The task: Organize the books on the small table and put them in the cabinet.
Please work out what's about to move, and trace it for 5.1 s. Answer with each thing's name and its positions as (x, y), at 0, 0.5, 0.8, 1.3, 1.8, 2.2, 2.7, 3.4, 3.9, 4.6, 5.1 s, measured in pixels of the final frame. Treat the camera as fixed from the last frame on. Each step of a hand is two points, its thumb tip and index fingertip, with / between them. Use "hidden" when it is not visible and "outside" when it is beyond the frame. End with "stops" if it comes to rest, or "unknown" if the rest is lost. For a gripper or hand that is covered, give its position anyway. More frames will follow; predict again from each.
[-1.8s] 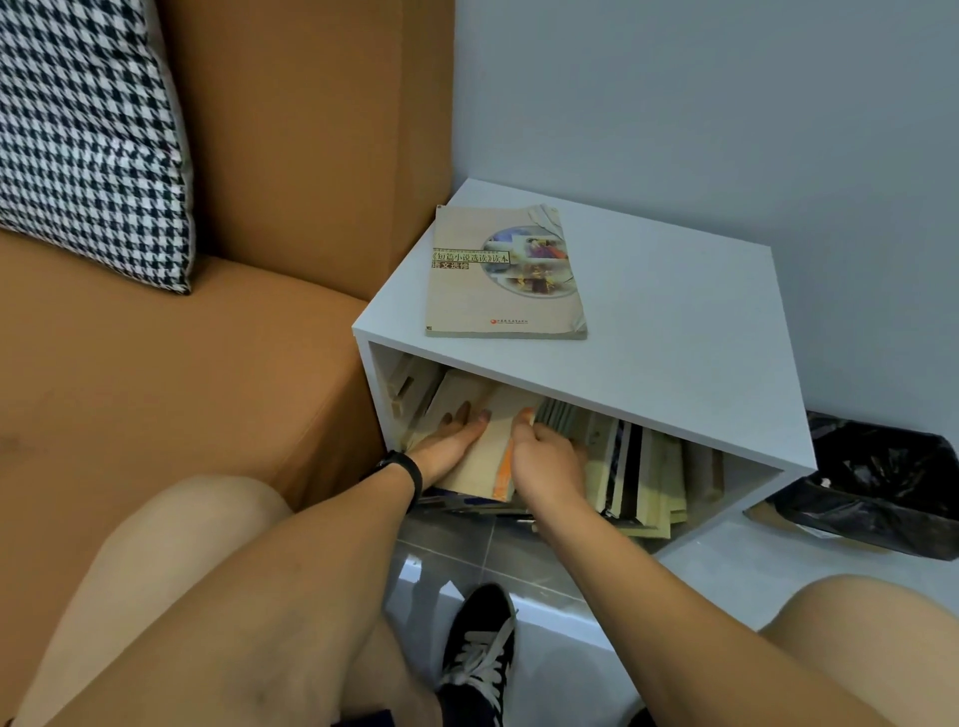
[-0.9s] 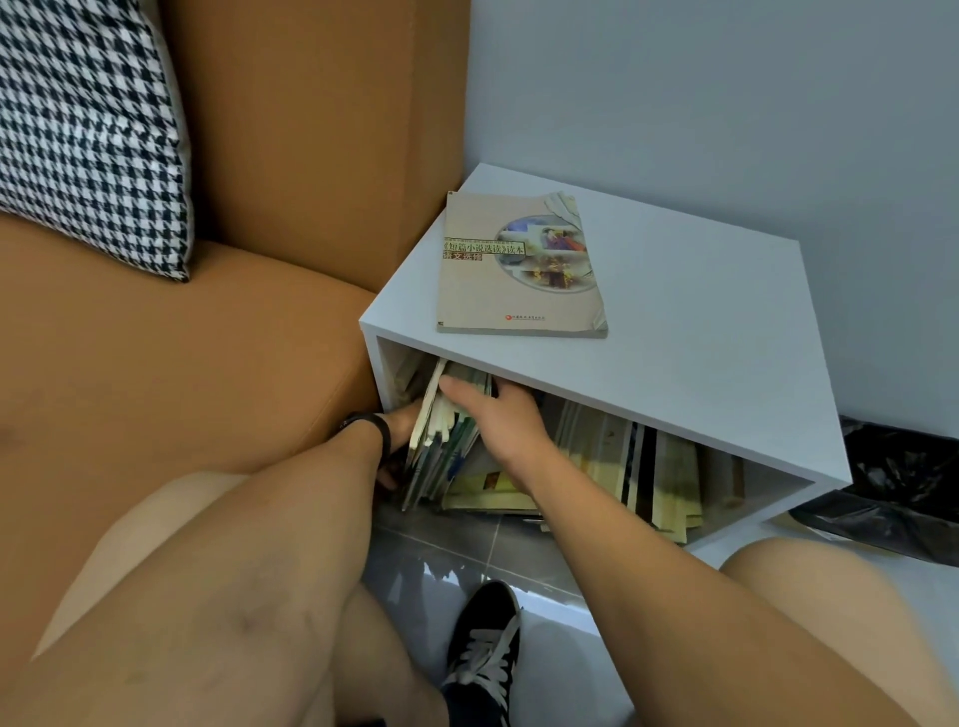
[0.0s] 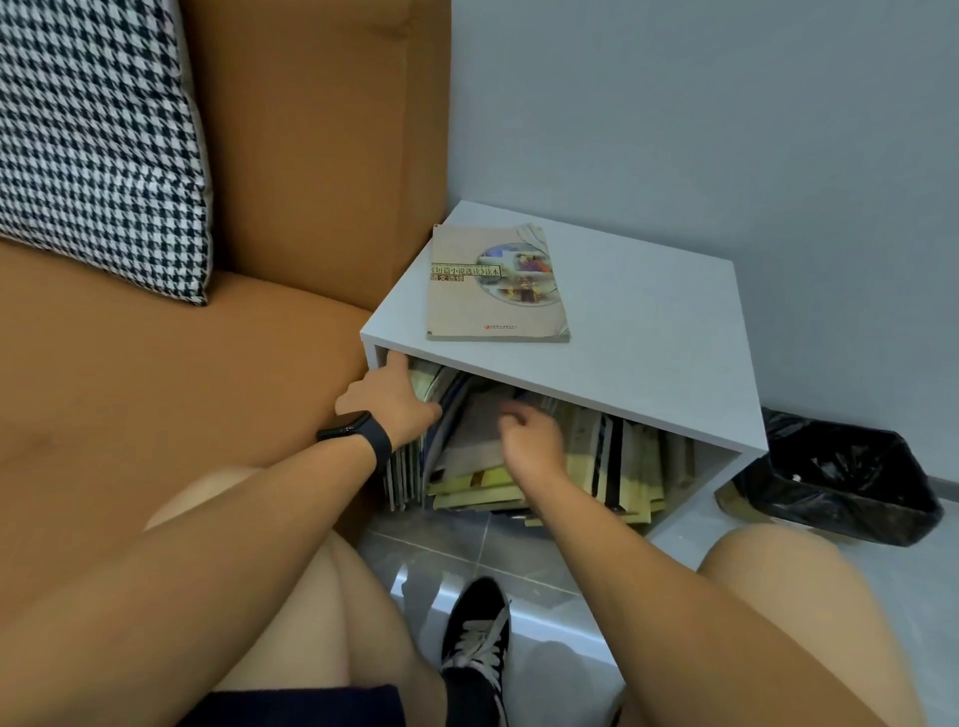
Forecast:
bunch of books with cream and orange cover: (412, 450) (413, 452) (416, 449) (409, 446) (420, 432) (427, 441) (406, 409) stops
bunch of yellowish and black-spined books: (517, 457) (523, 457) (513, 447) (482, 444) (483, 443) (485, 442) (486, 422) stops
bunch of thin yellow booklets: (641, 477) (641, 477) (641, 477) (641, 477) (641, 477) (641, 477) (641, 477) (594, 466) (593, 462) (573, 452) (586, 464)
left hand: (438, 403)/(405, 364) (443, 405)/(408, 367) (443, 404)/(409, 371) (441, 405)/(405, 372) (445, 389)/(411, 370) (437, 428)/(417, 359) (516, 482)/(554, 436) (518, 484)/(535, 450) (519, 485)/(536, 451) (519, 481)/(557, 433) (525, 492)/(561, 455)
right hand: (510, 415)/(499, 410) (607, 442)/(605, 475) (594, 433)/(611, 455) (515, 387)/(520, 409) (519, 392)/(530, 398) (534, 401)/(514, 413) (563, 443)/(534, 441) (609, 462)/(615, 504) (600, 457)/(609, 481) (529, 497)/(571, 462) (575, 521)/(596, 492)

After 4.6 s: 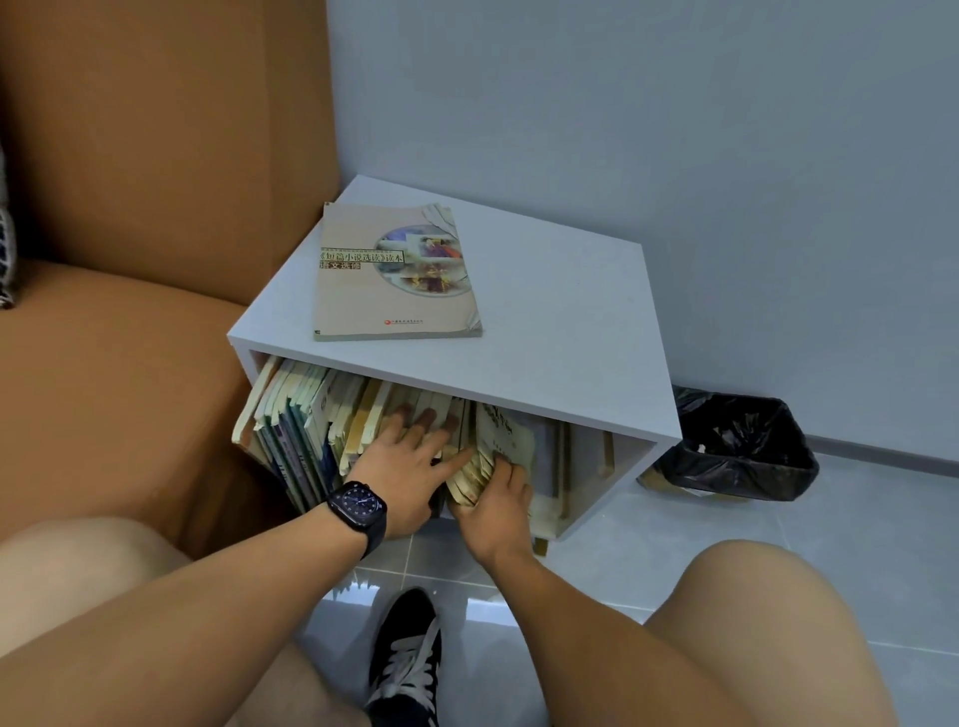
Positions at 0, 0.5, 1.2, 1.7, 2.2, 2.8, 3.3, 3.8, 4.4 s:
beige book with round cover picture: (394, 271) (394, 271) (394, 271) (394, 271) (419, 313) (453, 372) (419, 546) (410, 582) (384, 599)
bunch of yellowish and black-spined books: (393, 424) (395, 426) (357, 463) (357, 463) (357, 463) (357, 463) (357, 463) (357, 463) (352, 443)
bunch of thin yellow booklets: (491, 457) (508, 464) (466, 475) (466, 475) (466, 475) (466, 475) (466, 475) (476, 470) (486, 457)
left hand: (438, 489)/(476, 433) (445, 500)/(482, 455) (397, 359)/(423, 359) (289, 298)/(295, 292) (388, 369)/(402, 358) (328, 259)/(363, 283) (387, 488)/(409, 482) (392, 559)/(386, 568) (384, 556)/(366, 585)
right hand: (451, 501)/(494, 459) (501, 519)/(521, 485) (449, 384)/(429, 379) (466, 313)/(475, 285) (481, 329)/(491, 323) (541, 360)/(535, 356) (491, 501)/(473, 507) (415, 413)/(453, 432) (423, 429)/(441, 462)

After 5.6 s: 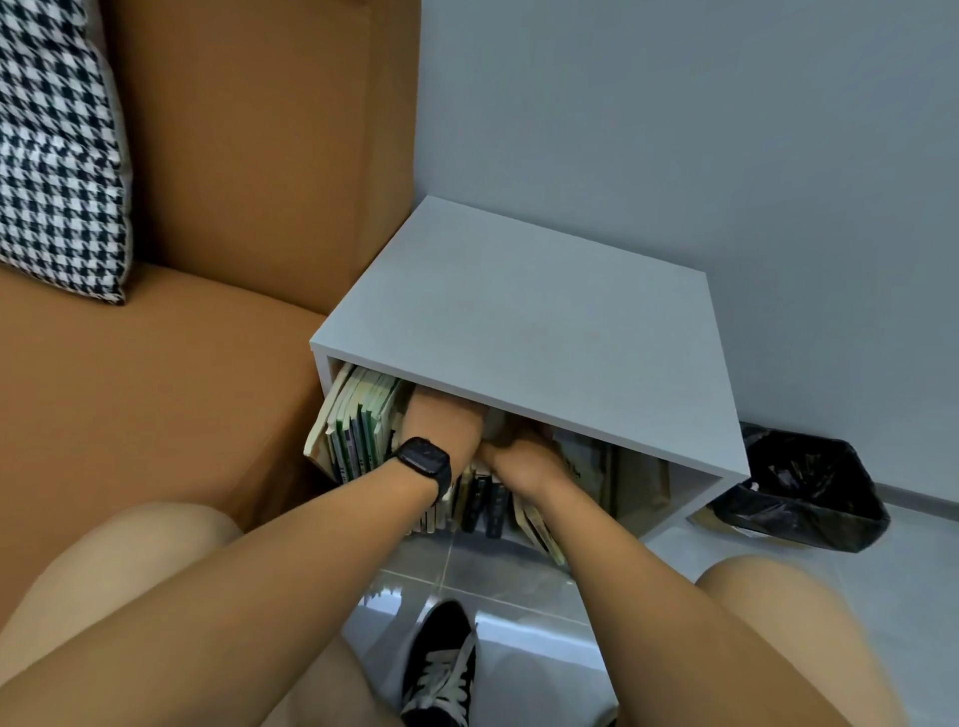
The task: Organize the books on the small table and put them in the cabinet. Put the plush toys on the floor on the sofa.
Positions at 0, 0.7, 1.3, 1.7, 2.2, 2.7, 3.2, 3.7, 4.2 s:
bunch of yellowish and black-spined books: (462, 492) (461, 493) (466, 485) (462, 454) (453, 452) (456, 448) (454, 467) stops
left hand: (456, 413)/(457, 413) (464, 432)/(454, 431) (476, 442)/(482, 433) (528, 532)/(545, 464) (521, 494)/(534, 446) (500, 492)/(537, 449) (593, 593)/(587, 590) unknown
right hand: (471, 444)/(480, 448) (465, 453)/(476, 460) (572, 466)/(559, 480) (533, 547)/(557, 488) (510, 529)/(562, 476) (534, 532)/(566, 484) (586, 581)/(560, 529) unknown

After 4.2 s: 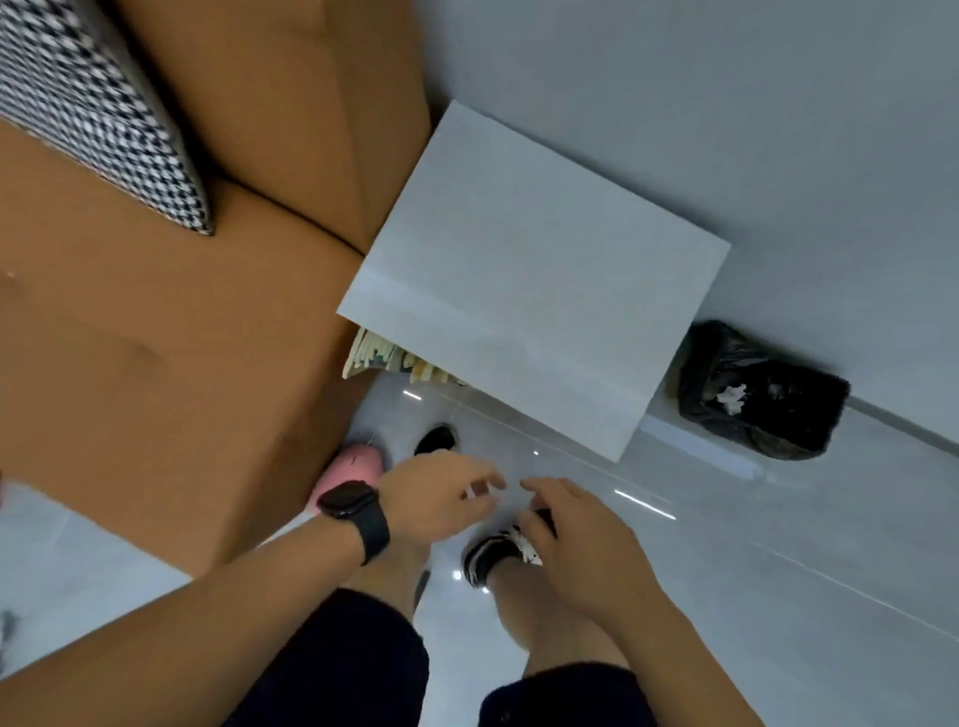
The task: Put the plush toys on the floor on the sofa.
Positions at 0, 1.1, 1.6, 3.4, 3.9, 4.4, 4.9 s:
pink plush bear: (348, 472) (348, 472) (348, 472) (401, 488) (202, 592) outside outside

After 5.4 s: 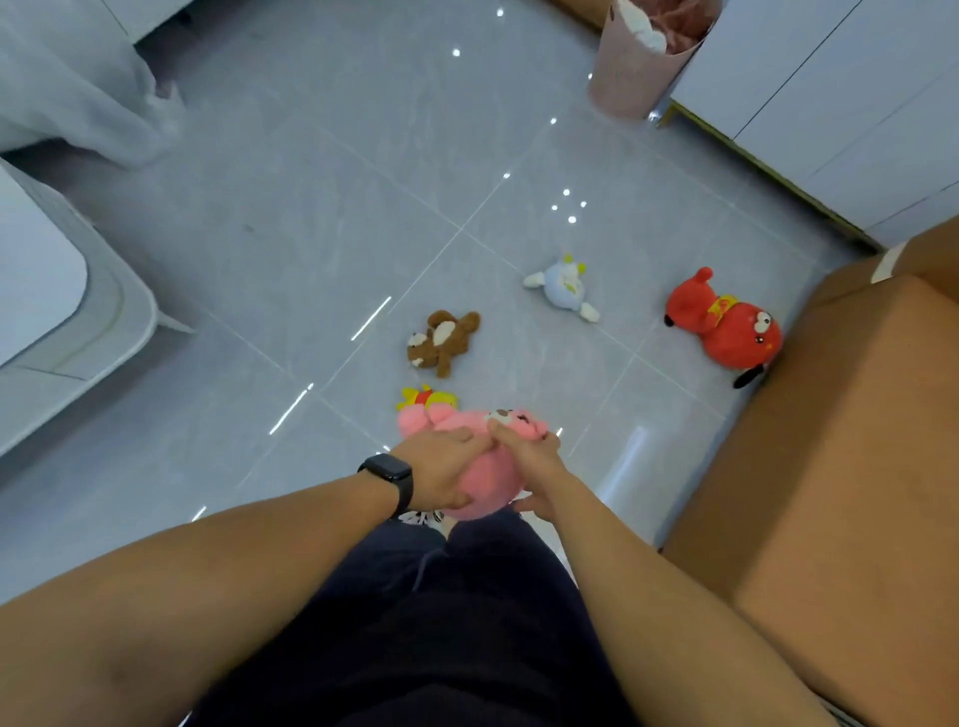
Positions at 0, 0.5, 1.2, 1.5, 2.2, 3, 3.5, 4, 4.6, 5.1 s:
pink plush bear: (477, 462) (475, 418) (461, 448) (483, 435) (690, 559) outside outside outside outside outside
yellow Winnie the Pooh plush: (427, 400) (427, 400) (436, 412) (446, 393) (690, 456) (958, 505) outside outside outside outside
left hand: (471, 499)/(494, 443) (414, 397)/(417, 390) (439, 422)/(454, 402) (460, 395)/(466, 363) (736, 489)/(766, 421) outside outside outside outside (954, 569)/(944, 573)
right hand: (486, 422)/(528, 431) (492, 384)/(529, 390) (473, 427)/(490, 424) (486, 416)/(514, 423) (743, 582)/(760, 615) outside outside outside outside outside

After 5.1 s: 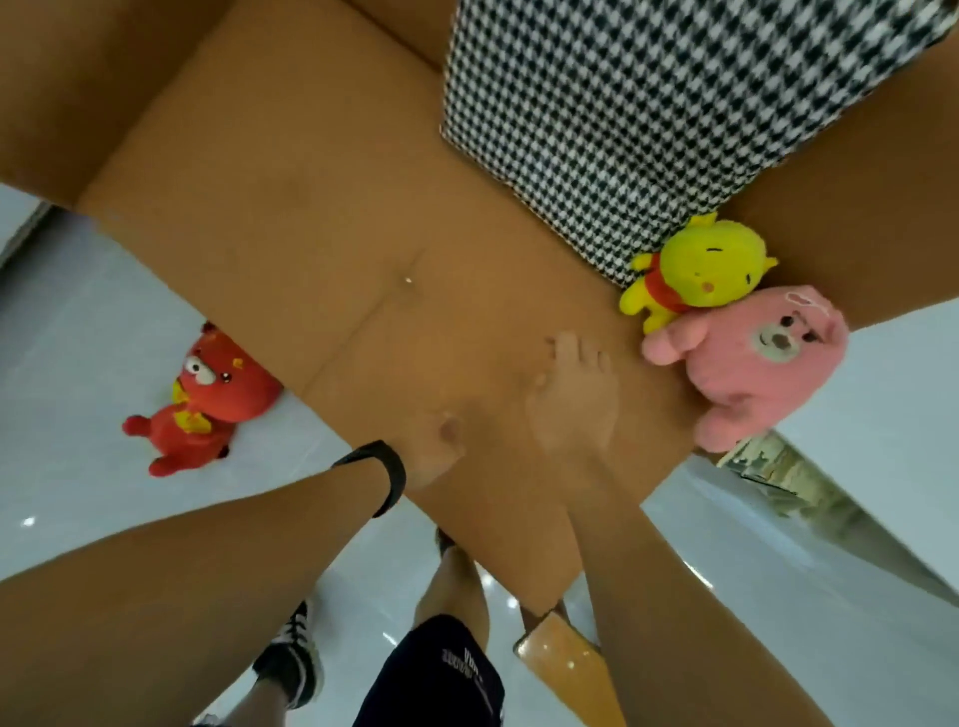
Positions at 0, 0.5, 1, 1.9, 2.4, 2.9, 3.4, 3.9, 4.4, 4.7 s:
brown and cream plush animal: outside outside outside outside (288, 689) (312, 703) outside (323, 706) outside outside
light blue plush penguin: (167, 613) (167, 613) (167, 613) (149, 615) (204, 603) (280, 651) (277, 668) (319, 627) outside outside
left hand: (456, 436)/(467, 437) (138, 674)/(163, 651) outside outside outside outside outside outside outside outside
right hand: (547, 382)/(550, 342) (166, 698)/(164, 682) outside (155, 683)/(121, 680) (167, 678)/(170, 660) (222, 716)/(205, 703) (217, 720)/(221, 703) (277, 689)/(279, 646) outside outside

